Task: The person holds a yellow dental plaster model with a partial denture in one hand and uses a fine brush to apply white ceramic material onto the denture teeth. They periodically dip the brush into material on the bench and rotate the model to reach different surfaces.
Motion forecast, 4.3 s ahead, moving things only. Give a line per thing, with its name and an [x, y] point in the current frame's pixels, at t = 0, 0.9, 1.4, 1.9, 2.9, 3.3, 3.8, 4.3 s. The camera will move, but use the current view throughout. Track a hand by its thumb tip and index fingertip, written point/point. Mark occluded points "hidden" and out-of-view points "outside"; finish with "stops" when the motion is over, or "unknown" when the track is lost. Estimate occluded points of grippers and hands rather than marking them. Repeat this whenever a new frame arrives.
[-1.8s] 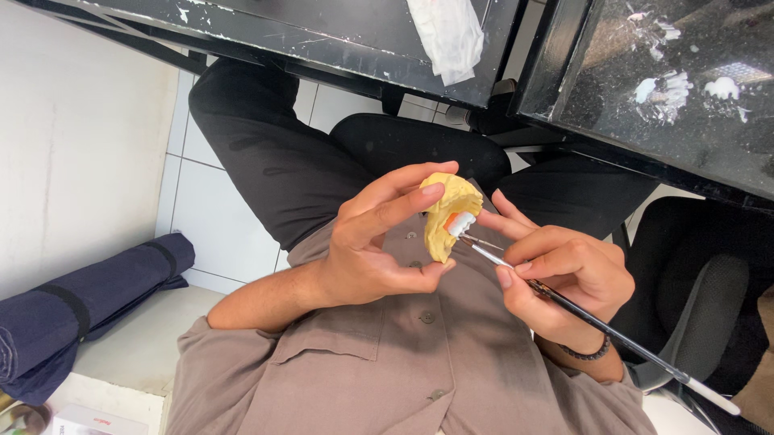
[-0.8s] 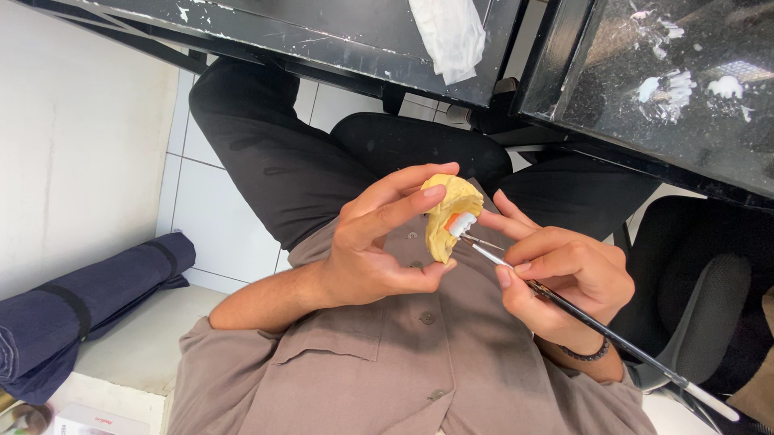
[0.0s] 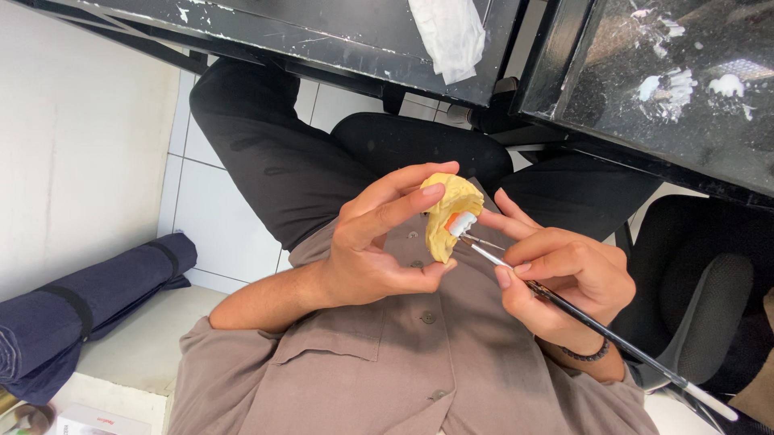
yellow dental plaster model with white teeth: [449, 215] [449, 215] [452, 212] [446, 200] [450, 211] [449, 207] [444, 202] [392, 181]
fine black-handled brush: [599, 327] [598, 334] [607, 329] [540, 311] [561, 308] [530, 313] [669, 281] hidden
left hand: [451, 264]/[447, 192] [451, 265]/[448, 193] [443, 269]/[427, 167] [433, 232]/[420, 163] [418, 219]/[438, 170] [423, 232]/[430, 163] [413, 222]/[425, 158] [364, 199]/[376, 139]
right hand: [501, 260]/[522, 266] [500, 263]/[520, 271] [532, 268]/[554, 269] [483, 256]/[506, 253] [508, 259]/[532, 259] [482, 263]/[507, 262] [621, 234]/[654, 233] outside

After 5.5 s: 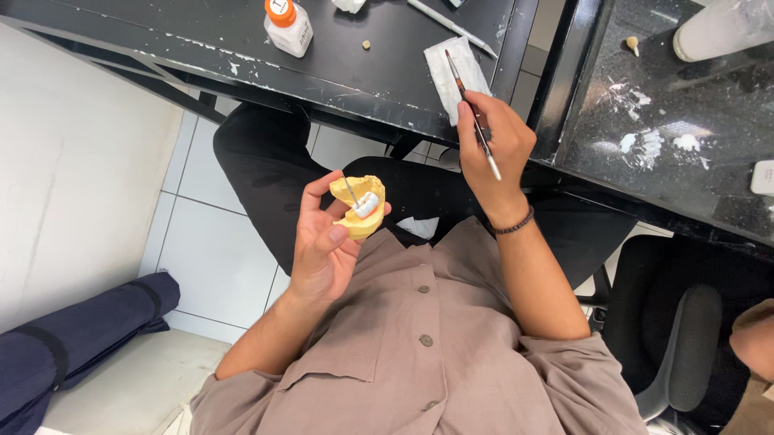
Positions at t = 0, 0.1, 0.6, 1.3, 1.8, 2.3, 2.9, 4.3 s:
yellow dental plaster model with white teeth: [360, 207] [356, 207] [358, 206] [433, 226] [462, 234] [444, 219] [453, 225] [471, 287]
fine black-handled brush: [473, 115] [466, 109] [463, 137] [577, 302] [575, 333] [546, 273] [538, 260] [569, 296]
left hand: [342, 227]/[338, 173] [339, 228]/[334, 174] [338, 225]/[336, 173] [402, 233]/[421, 189] [452, 268]/[431, 196] [475, 257]/[436, 192] [470, 274]/[445, 198] [453, 320]/[470, 261]
right hand: [461, 104]/[468, 94] [456, 99]/[462, 87] [456, 130]/[454, 120] [533, 273]/[545, 266] [520, 291]/[544, 285] [488, 257]/[489, 213] [483, 235]/[482, 209] [504, 294]/[500, 264]

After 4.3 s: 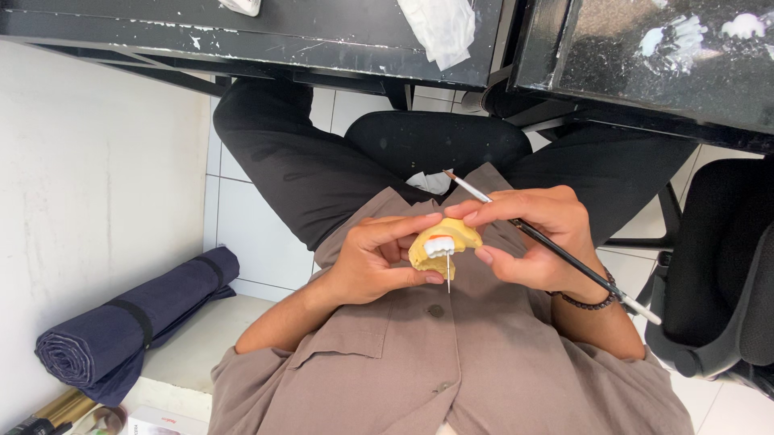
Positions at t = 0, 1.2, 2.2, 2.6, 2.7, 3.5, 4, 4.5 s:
yellow dental plaster model with white teeth: [444, 244] [430, 220] [394, 258] [393, 258] [393, 258] [404, 259] [410, 257] [410, 257]
fine black-handled brush: [553, 247] [623, 229] [541, 304] [539, 309] [541, 308] [542, 318] [531, 313] [537, 315]
left hand: [432, 280]/[442, 216] [405, 225]/[435, 187] [378, 231]/[425, 233] [378, 231]/[425, 233] [378, 232]/[425, 234] [389, 229]/[437, 239] [399, 222]/[449, 242] [400, 222]/[448, 244]
right hand: [480, 249]/[470, 216] [524, 228]/[539, 216] [464, 290]/[476, 284] [460, 291]/[469, 284] [461, 292]/[470, 284] [470, 297]/[483, 288] [473, 292]/[487, 281] [480, 288]/[495, 274]

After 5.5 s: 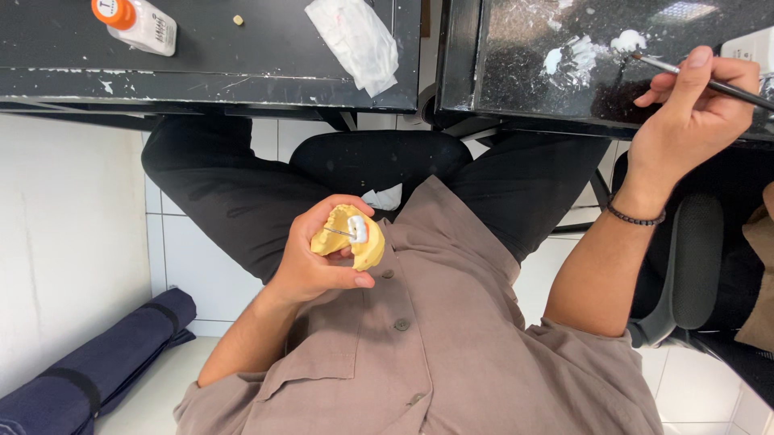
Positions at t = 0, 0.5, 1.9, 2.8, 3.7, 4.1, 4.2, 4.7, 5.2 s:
yellow dental plaster model with white teeth: [351, 236] [353, 237] [370, 269] [372, 271] stops
fine black-handled brush: [714, 83] [707, 81] [483, 294] [483, 311] [483, 316] [481, 318] [480, 318] [487, 316] [487, 316]
left hand: [371, 286]/[367, 213] [374, 286]/[371, 215] [372, 327]/[399, 254] [371, 329]/[400, 253] [374, 329]/[400, 256] [373, 329]/[404, 252] [373, 329]/[404, 252] [376, 330]/[402, 256] [376, 332]/[401, 259]
right hand: [704, 50]/[686, 72] [695, 51]/[680, 65] [426, 286]/[438, 274] [427, 296]/[438, 286] [426, 301]/[435, 294] [427, 306]/[432, 300] [428, 309]/[432, 302] [430, 298]/[442, 289] [426, 296]/[438, 288]

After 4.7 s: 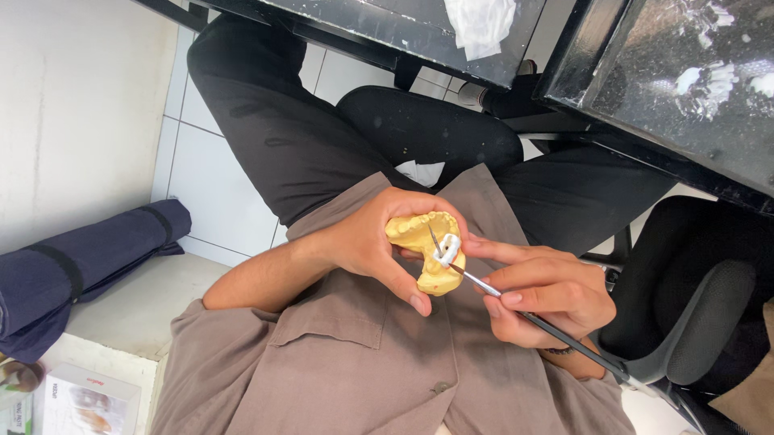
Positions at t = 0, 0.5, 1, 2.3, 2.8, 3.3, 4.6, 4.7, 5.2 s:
yellow dental plaster model with white teeth: [432, 248] [432, 250] [433, 251] [434, 255] [433, 255] [434, 258] [450, 163] [443, 136] [432, 49]
fine black-handled brush: [550, 329] [551, 329] [551, 330] [552, 337] [551, 338] [550, 343] [768, 236] outside outside
left hand: [419, 308]/[465, 240] [420, 310]/[464, 243] [420, 311]/[465, 244] [419, 315]/[467, 248] [419, 316]/[461, 254] [418, 318]/[462, 254] [435, 182]/[453, 130] [432, 159]/[447, 105] [425, 76]/[431, 18]
right hand: [485, 292]/[509, 288] [482, 289]/[506, 285] [483, 289]/[510, 288] [481, 300]/[507, 296] [478, 304]/[506, 295] [484, 324]/[501, 308] outside/[714, 128] outside outside

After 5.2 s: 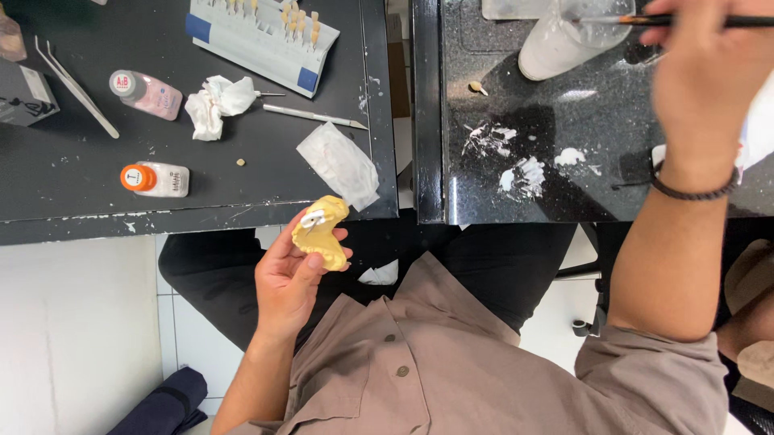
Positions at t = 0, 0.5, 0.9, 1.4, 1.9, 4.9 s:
yellow dental plaster model with white teeth: [319, 231] [255, 215] [235, 215] [234, 224] [283, 295] [266, 292]
fine black-handled brush: [677, 21] [507, 119] [400, 181] [344, 192] [439, 265] hidden
left hand: [320, 254]/[311, 209] [255, 238]/[242, 197] [230, 237]/[224, 194] [229, 248]/[224, 205] [258, 315]/[274, 262] [289, 326]/[244, 245]
right hand: outside/[643, 15] [635, 92]/[626, 96] [389, 178]/[388, 168] [340, 195]/[329, 181] [406, 236]/[415, 230] unknown

